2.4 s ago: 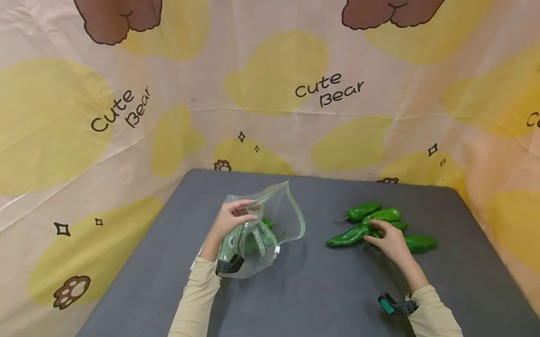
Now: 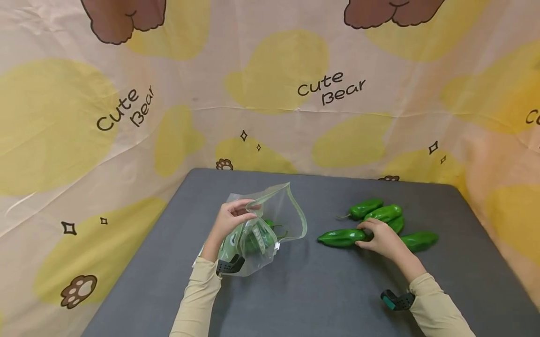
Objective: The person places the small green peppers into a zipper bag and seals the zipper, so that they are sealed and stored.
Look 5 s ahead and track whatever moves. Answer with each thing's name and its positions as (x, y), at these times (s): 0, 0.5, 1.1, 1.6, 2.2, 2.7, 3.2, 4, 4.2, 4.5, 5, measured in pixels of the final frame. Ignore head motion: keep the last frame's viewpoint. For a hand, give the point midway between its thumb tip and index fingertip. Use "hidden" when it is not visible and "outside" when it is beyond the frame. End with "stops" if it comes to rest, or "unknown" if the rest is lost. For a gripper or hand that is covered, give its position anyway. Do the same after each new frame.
small green pepper: (343, 238) (342, 240) (348, 237) (347, 235) (343, 230) (338, 224) (332, 220) (318, 216) (313, 217) (307, 218) (298, 222)
right hand: (354, 237) (354, 238) (358, 233) (356, 233) (353, 225) (349, 220) (345, 217) (329, 214) (323, 214) (315, 214) (304, 219)

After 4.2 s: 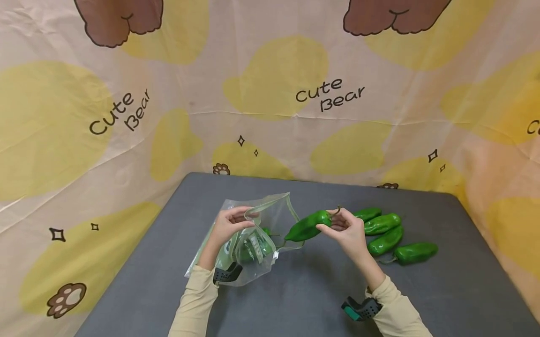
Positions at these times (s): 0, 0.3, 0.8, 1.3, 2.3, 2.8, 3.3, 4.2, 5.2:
small green pepper: (309, 227) (303, 227) (294, 232) (287, 233) (274, 240) (257, 251) (257, 251) hidden hidden
right hand: (320, 223) (312, 223) (300, 227) (293, 230) (280, 235) (283, 238) (281, 238) (360, 247) (406, 234)

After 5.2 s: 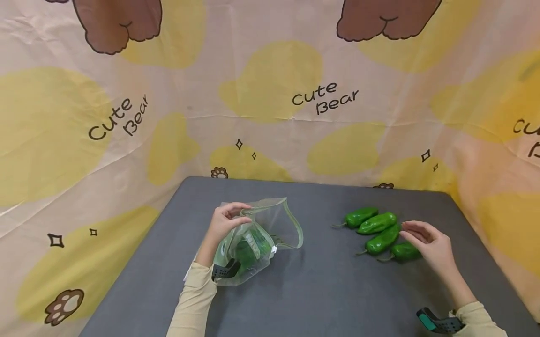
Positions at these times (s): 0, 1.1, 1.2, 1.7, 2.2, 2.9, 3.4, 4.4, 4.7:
small green pepper: (410, 251) (410, 252) (409, 252) (406, 251) (406, 252) (407, 250) (406, 245) (388, 232) (380, 227)
right hand: (402, 232) (403, 251) (403, 251) (402, 252) (401, 254) (403, 253) (402, 249) (391, 231) (383, 222)

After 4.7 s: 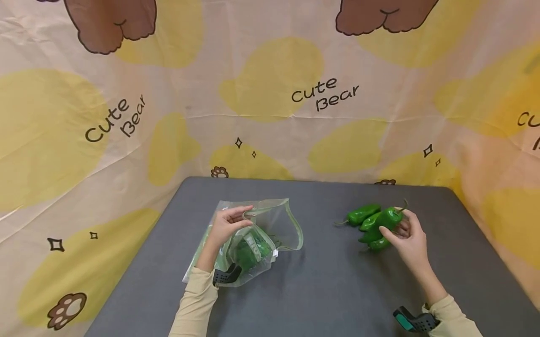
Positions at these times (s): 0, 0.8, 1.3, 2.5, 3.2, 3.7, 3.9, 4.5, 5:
small green pepper: (382, 226) (353, 225) (343, 226) (308, 224) (294, 227) (287, 229) (285, 229) (276, 235) (275, 237)
right hand: (385, 220) (358, 221) (343, 219) (317, 221) (301, 225) (297, 226) (294, 226) (281, 231) (281, 231)

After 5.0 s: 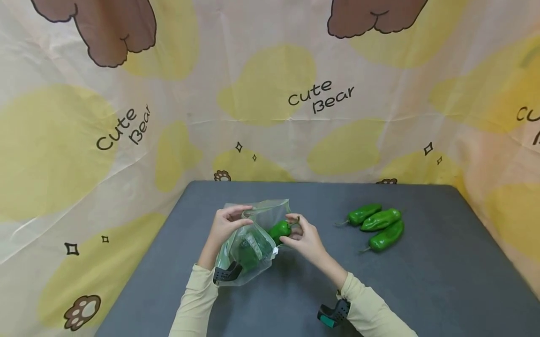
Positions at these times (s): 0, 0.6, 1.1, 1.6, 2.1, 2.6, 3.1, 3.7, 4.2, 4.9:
small green pepper: (274, 235) (269, 237) (262, 240) (257, 246) hidden hidden hidden hidden hidden hidden
right hand: (280, 229) (275, 232) (272, 232) (271, 236) (276, 232) (310, 235) (349, 230) (375, 236) (380, 242) (381, 242)

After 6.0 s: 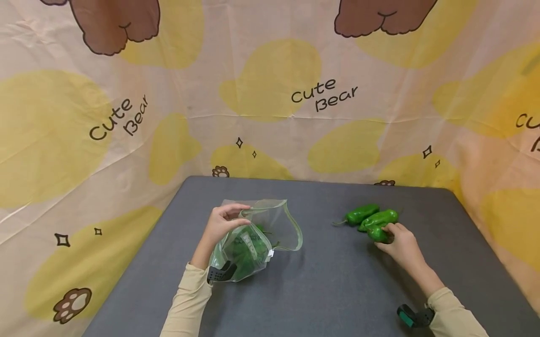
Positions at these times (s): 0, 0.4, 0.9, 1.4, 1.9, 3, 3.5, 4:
small green pepper: (380, 235) (378, 234) (379, 234) (373, 232) (366, 228) (331, 217) (316, 213) (310, 210)
right hand: (376, 241) (376, 240) (375, 237) (375, 238) (372, 234) (339, 222) (322, 220) (314, 217)

